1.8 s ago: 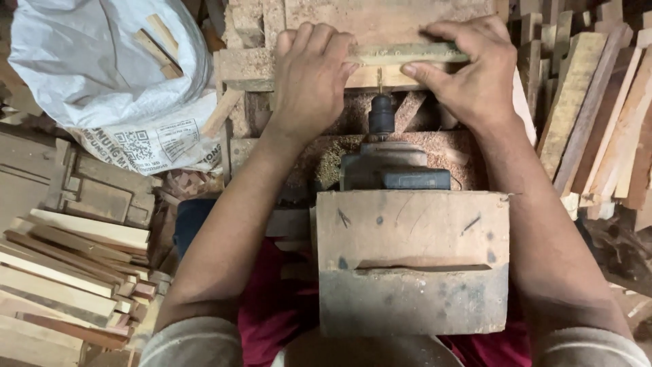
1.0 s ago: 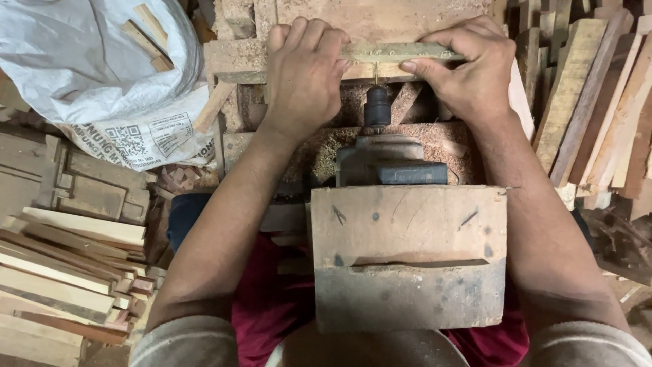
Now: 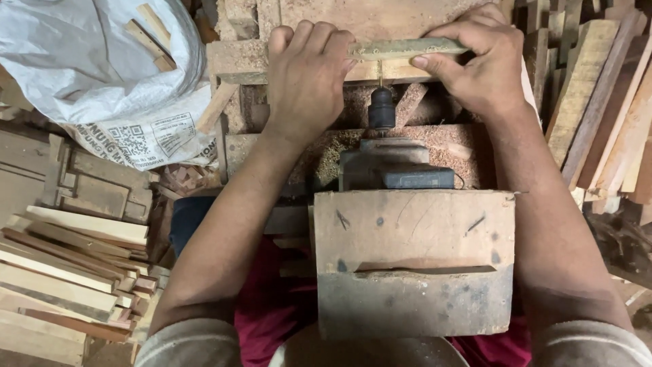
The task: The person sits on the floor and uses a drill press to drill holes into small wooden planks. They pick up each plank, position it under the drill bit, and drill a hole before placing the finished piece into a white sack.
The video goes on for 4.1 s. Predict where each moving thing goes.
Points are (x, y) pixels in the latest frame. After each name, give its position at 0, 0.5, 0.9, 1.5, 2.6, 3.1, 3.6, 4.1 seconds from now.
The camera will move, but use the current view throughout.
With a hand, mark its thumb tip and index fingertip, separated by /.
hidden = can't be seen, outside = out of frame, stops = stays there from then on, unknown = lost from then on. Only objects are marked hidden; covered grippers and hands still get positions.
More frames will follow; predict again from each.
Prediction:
greenish-edged pale wooden plank: (369, 49) (369, 53) (364, 54) (350, 51) (325, 49) (326, 55) (327, 66) (318, 21)
left hand: (354, 59)/(349, 42) (354, 61)/(347, 44) (346, 58)/(342, 46) (356, 54)/(351, 41) (355, 52)/(352, 32) (347, 57)/(350, 44) (344, 68)/(349, 59) (256, 56)/(247, 57)
right hand: (412, 58)/(428, 36) (412, 62)/(426, 42) (410, 61)/(424, 30) (400, 61)/(410, 37) (399, 56)/(406, 34) (399, 59)/(405, 39) (399, 75)/(406, 52) (406, 40)/(410, 11)

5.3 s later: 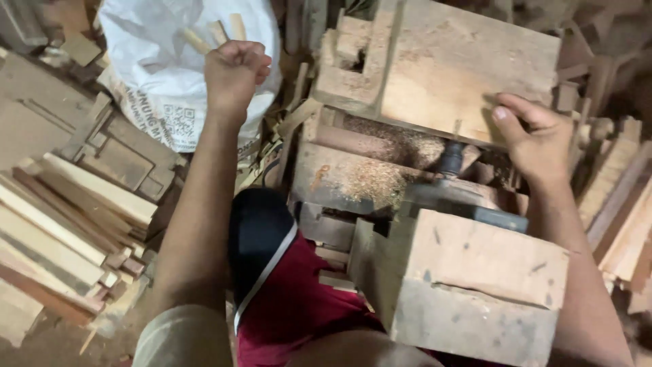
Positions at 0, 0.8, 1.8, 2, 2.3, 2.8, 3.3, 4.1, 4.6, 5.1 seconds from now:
reddish-brown-edged wooden plank: hidden outside (513, 117) (483, 109) (481, 114) (488, 121) (487, 123) (480, 118) (482, 118) (486, 121)
left hand: (258, 52)/(265, 53) (445, 87)/(446, 83) (452, 109)/(458, 79) (451, 106)/(454, 97) (451, 110)/(453, 103) (448, 113)/(453, 106) (440, 118)/(454, 110) (430, 110)/(449, 105) (432, 112)/(437, 100) (428, 115)/(439, 102)
right hand: (496, 107)/(499, 97) outside (497, 124)/(510, 103) (492, 123)/(512, 101) (495, 127)/(514, 113) (494, 128)/(514, 117) (493, 131)/(513, 120) (492, 127)/(514, 110) (495, 128)/(514, 116) (495, 130)/(511, 122)

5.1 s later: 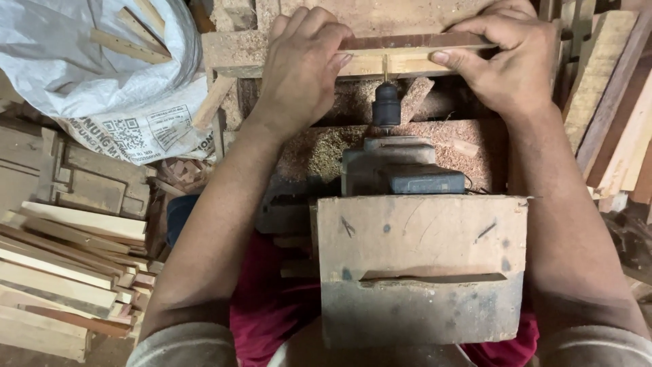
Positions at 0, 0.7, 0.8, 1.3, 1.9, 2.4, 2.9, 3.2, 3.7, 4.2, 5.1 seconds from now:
reddish-brown-edged wooden plank: (413, 44) (403, 46) (393, 41) (394, 42) (386, 44) (374, 38) (369, 43) (366, 47) (352, 38) (351, 41) (346, 45)
left hand: (342, 58)/(348, 38) (331, 58)/(348, 39) (346, 49)/(353, 31) (354, 47)/(344, 39) (348, 52)/(344, 40) (354, 50)/(344, 36) (352, 50)/(344, 40) (349, 54)/(345, 43) (349, 45)/(354, 26) (353, 48)/(349, 32) (343, 46)/(345, 34)
right hand: (428, 53)/(446, 35) (425, 55)/(443, 30) (417, 52)/(433, 29) (417, 50)/(433, 35) (418, 57)/(433, 31) (413, 51)/(423, 28) (412, 55)/(422, 32) (413, 58)/(420, 36) (410, 50)/(415, 21) stops

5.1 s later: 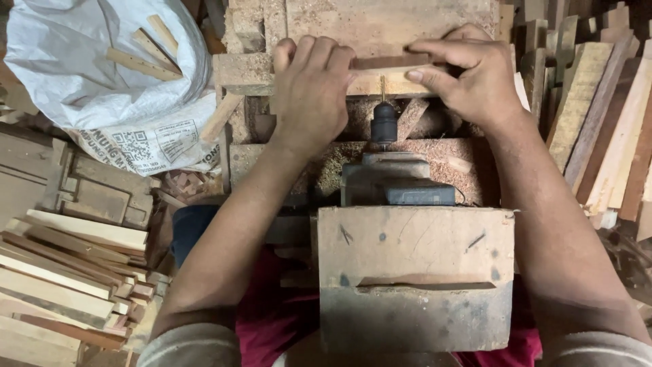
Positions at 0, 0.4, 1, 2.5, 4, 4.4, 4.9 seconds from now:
reddish-brown-edged wooden plank: (348, 64) (334, 59) (332, 63) (196, 29) (162, 67) stops
left hand: (345, 65)/(348, 54) (340, 55)/(358, 42) (340, 65)/(359, 49) (185, 56)/(187, 52) (281, 40)/(284, 38) (322, 46)/(325, 41) (330, 57)/(332, 49)
right hand: (409, 71)/(413, 43) (402, 62)/(403, 40) (402, 69)/(406, 48) (403, 50)/(403, 35) (529, 111)/(533, 92) outside (613, 136)/(648, 135)

